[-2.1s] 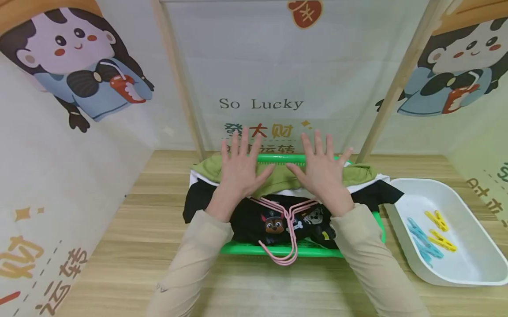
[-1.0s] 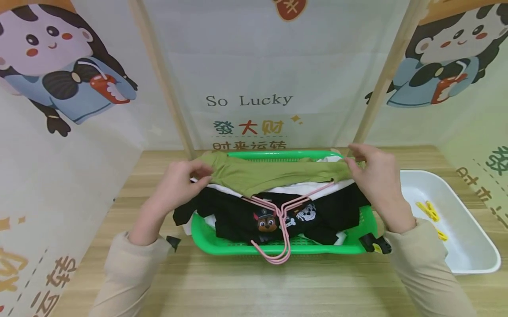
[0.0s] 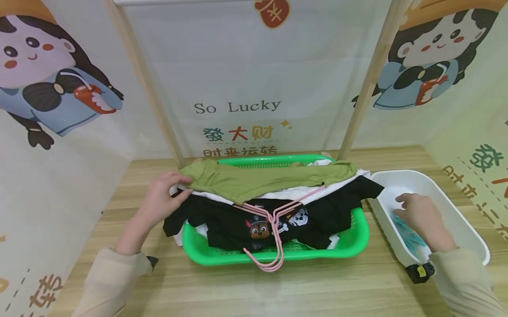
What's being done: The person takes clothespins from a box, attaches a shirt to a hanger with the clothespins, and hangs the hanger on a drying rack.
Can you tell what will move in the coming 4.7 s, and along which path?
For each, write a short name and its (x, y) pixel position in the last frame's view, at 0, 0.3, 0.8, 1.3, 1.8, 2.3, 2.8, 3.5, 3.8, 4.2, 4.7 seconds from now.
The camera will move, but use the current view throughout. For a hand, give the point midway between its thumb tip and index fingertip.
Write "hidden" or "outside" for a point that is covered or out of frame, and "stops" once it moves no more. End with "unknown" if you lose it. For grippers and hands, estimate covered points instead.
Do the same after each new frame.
green T-shirt: (266, 180) (266, 180) (268, 179) (268, 177) (270, 170) (269, 170) (267, 170) (238, 167) (289, 170) stops
pink hanger: (275, 213) (275, 213) (275, 211) (273, 200) (272, 149) (271, 144) (272, 142) stops
blue clothespin: (399, 221) (399, 221) (402, 217) (405, 213) (409, 198) (386, 180) (302, 170) (241, 165) (227, 160) (215, 157) (217, 160)
left hand: (191, 185) (195, 185) (197, 186) (196, 182) (194, 172) stops
right hand: (379, 203) (378, 208) (381, 214) (386, 207) (394, 189) (373, 172) (295, 165) (236, 162) (223, 158) (211, 154) (211, 158)

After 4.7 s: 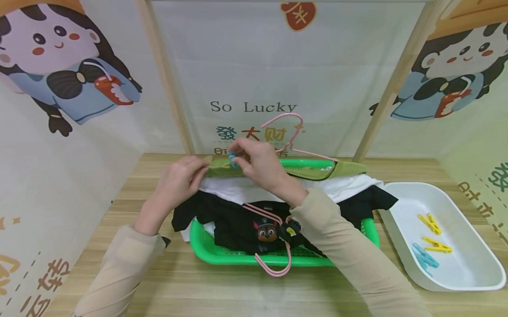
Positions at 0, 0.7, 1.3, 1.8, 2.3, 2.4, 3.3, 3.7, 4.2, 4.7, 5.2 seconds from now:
green T-shirt: (298, 173) (301, 173) (281, 172) stops
blue clothespin: (427, 257) (427, 257) (427, 257) (427, 257) (427, 257) (427, 257) (427, 257) (426, 246) (439, 227) (430, 215) (422, 213)
right hand: (226, 156) (233, 160) (289, 185) (331, 193) (379, 205) (388, 208) (405, 238) (402, 240) (413, 226) (405, 219) (400, 211)

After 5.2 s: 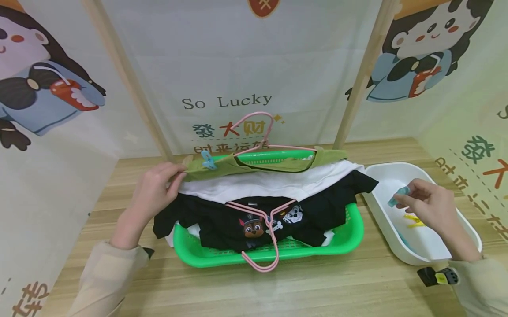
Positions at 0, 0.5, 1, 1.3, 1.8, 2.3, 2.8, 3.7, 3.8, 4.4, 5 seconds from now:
green T-shirt: (264, 169) (264, 169) (264, 169) (264, 168) (264, 168) (265, 166) (264, 160) (278, 139) (280, 136) (292, 124) (292, 135)
pink hanger: (266, 143) (267, 144) (266, 144) (266, 144) (266, 148) (265, 149) (266, 126) (283, 45) (286, 38) (304, 9) (302, 31)
blue clothespin: (208, 160) (209, 161) (209, 162) (209, 162) (209, 165) (208, 165) (208, 145) (214, 77) (215, 71) (227, 44) (231, 58)
blue clothespin: (398, 196) (381, 170) (343, 153) (335, 148) (330, 151) (329, 150) (336, 140) (378, 87) (381, 82) (406, 66) (396, 83)
left hand: (185, 171) (185, 172) (184, 173) (185, 173) (184, 174) (184, 173) (183, 157) (186, 96) (187, 91) (196, 63) (203, 79)
right hand: (382, 194) (370, 175) (334, 156) (326, 152) (320, 155) (322, 157) (329, 152) (368, 99) (370, 96) (393, 81) (384, 95)

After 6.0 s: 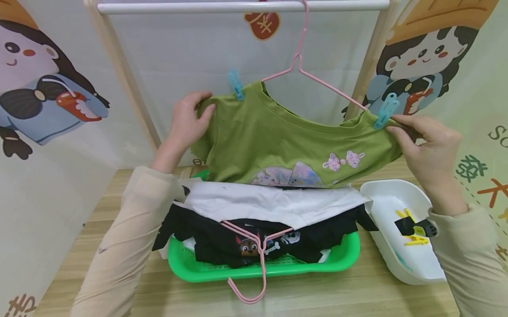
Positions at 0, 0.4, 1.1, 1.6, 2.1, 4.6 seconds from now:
left hand: (210, 104) (213, 120) (202, 159) (190, 191) (192, 206) (191, 203)
right hand: (376, 122) (377, 124) (391, 132) (392, 164) (384, 201) unknown

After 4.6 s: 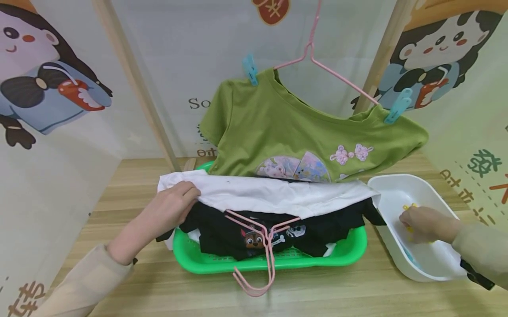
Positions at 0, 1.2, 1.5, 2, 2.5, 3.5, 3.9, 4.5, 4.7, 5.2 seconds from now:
white T-shirt: (270, 195) (274, 184) (274, 185) (273, 179) (272, 179) (264, 182) (295, 175) stops
pink hanger: (268, 232) (270, 167) (268, 171) (264, 144) (265, 146) stops
yellow clothespin: hidden (408, 214) (401, 208) (382, 196) (344, 191) (275, 179) (225, 181) (189, 173) stops
left hand: (196, 195) (195, 180) (193, 181) (189, 178) (188, 180) stops

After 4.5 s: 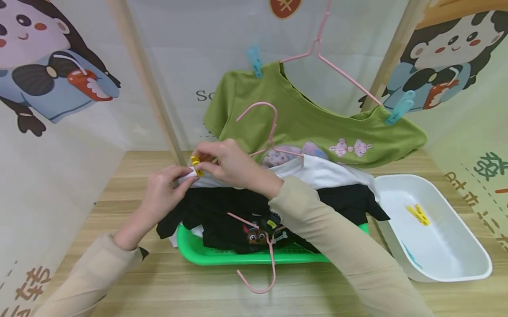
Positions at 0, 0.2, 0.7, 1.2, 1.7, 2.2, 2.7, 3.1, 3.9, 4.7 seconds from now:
white T-shirt: (298, 172) (299, 173) (298, 172) (296, 171) (294, 173) (293, 173) (302, 173) (268, 179) (276, 179) (276, 179)
right hand: (194, 164) (194, 164) (194, 166) (192, 163) (201, 164) (205, 166) (233, 175) (261, 178) (335, 183) (389, 192)

